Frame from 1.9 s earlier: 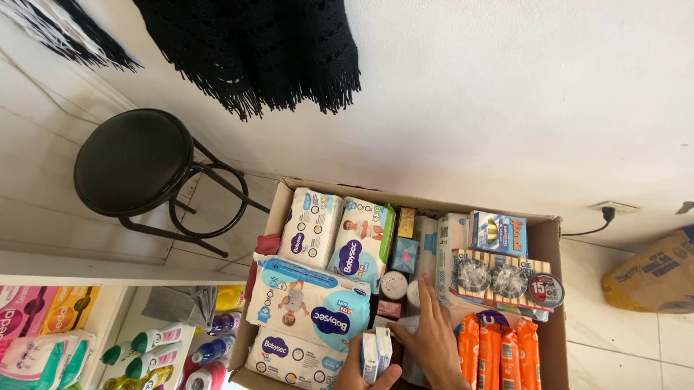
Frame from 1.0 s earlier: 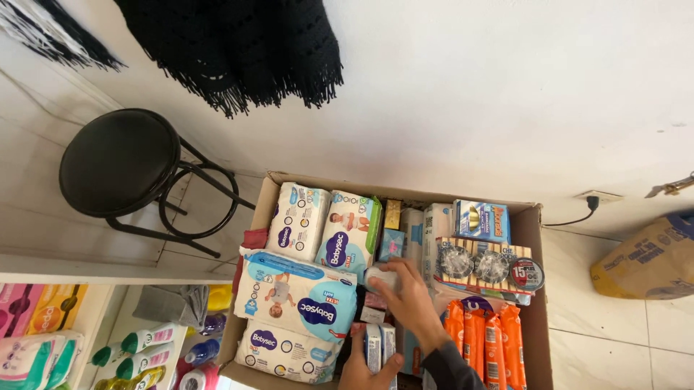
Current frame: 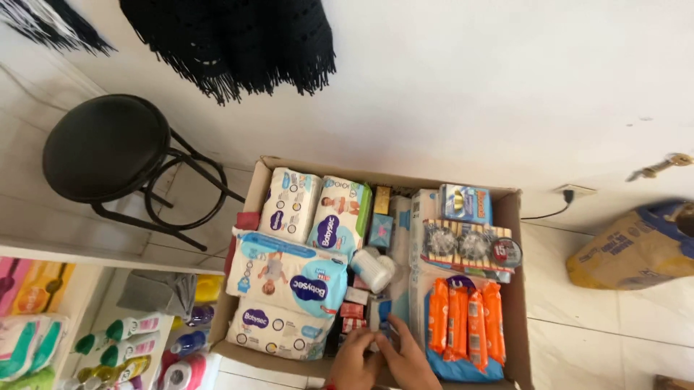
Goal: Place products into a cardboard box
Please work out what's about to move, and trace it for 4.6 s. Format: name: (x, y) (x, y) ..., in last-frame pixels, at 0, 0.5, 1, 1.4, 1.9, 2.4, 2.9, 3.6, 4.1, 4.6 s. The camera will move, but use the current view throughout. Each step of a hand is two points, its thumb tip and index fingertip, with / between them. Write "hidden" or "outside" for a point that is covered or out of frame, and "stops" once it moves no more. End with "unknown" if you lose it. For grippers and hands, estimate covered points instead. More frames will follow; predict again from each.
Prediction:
left hand: (382, 350)/(383, 333) outside/(370, 352) outside outside outside outside outside outside outside outside
right hand: (378, 330)/(388, 316) (383, 318)/(302, 306) (260, 299)/(203, 331) outside outside outside outside outside outside outside

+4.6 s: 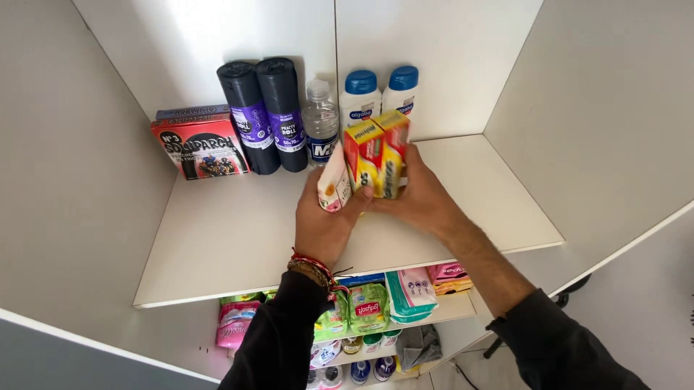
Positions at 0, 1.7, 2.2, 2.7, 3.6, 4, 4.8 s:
white floral cream tube: (334, 182) hidden hidden outside outside outside outside
pair of yellow Kolynos toothpaste boxes: (376, 155) outside outside outside stops
right hand: (357, 208)/(386, 155) outside outside outside outside outside (439, 383)/(415, 333)

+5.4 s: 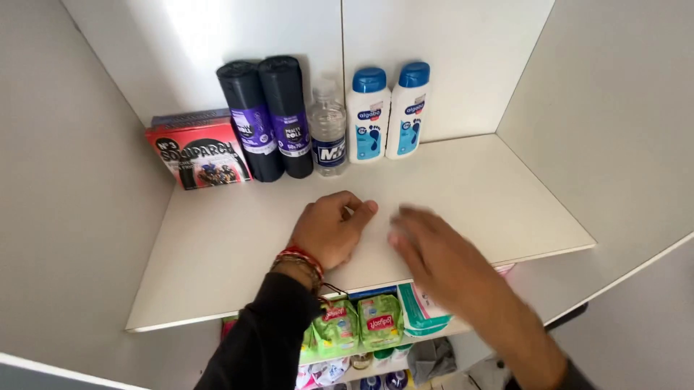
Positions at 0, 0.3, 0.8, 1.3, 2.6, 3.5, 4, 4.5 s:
pair of white bottles with blue caps: (388, 114) (388, 114) (386, 118) (388, 126) (336, 163) (248, 177) (251, 173) (282, 207)
clear plastic bottle with blue label: (329, 129) (329, 129) (329, 129) (329, 129) (329, 129) (339, 145) (316, 166) (345, 223)
left hand: (374, 201)/(366, 226) (379, 195)/(367, 222) (386, 199)/(369, 218) (392, 204)/(373, 218) (374, 205)/(323, 158) (290, 213)/(235, 181) (291, 209)/(239, 180) (329, 258)/(284, 212)
right hand: (394, 239)/(390, 224) (388, 157)/(406, 90) (369, 117)/(381, 69) (366, 124)/(387, 87) (291, 128)/(329, 108) (311, 166)/(348, 126) (297, 199)/(302, 161) (315, 260)/(344, 216)

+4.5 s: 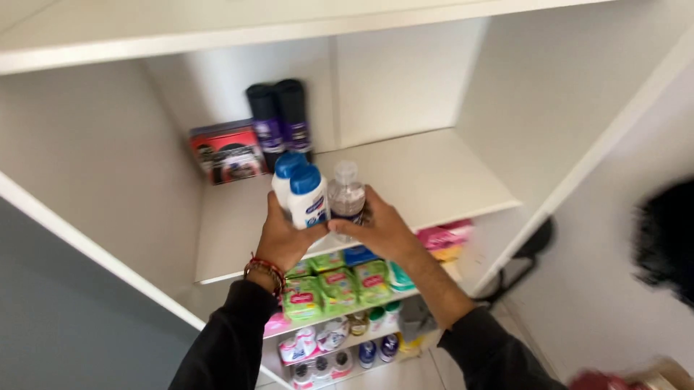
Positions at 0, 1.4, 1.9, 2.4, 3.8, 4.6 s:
pair of white bottles with blue caps: (300, 191) hidden outside outside outside hidden
clear plastic bottle with blue label: (346, 199) hidden outside hidden outside hidden

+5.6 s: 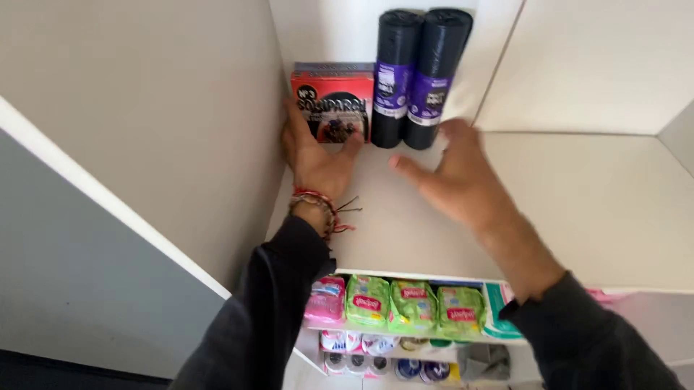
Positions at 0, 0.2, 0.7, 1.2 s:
red and blue Soluparch boxes: (333, 104) (332, 106) (342, 106) (355, 104)
pair of black trash bag rolls: (416, 80) (419, 83) (423, 93) (428, 100)
left hand: (359, 132)/(287, 94) (361, 117)/(295, 90) (363, 112)/(308, 93) (362, 93)/(312, 84)
right hand: (391, 158)/(438, 130) (381, 124)/(440, 96) (375, 130)/(400, 107) (383, 135)/(396, 108)

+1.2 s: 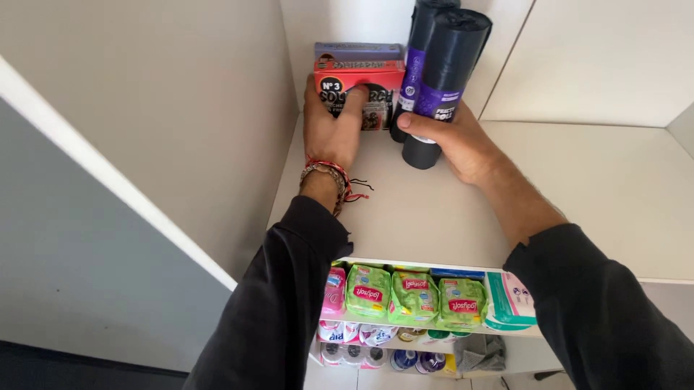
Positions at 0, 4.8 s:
red and blue Soluparch boxes: (359, 88) outside
pair of black trash bag rolls: (437, 83) outside
right hand: (387, 122)/(399, 94) outside

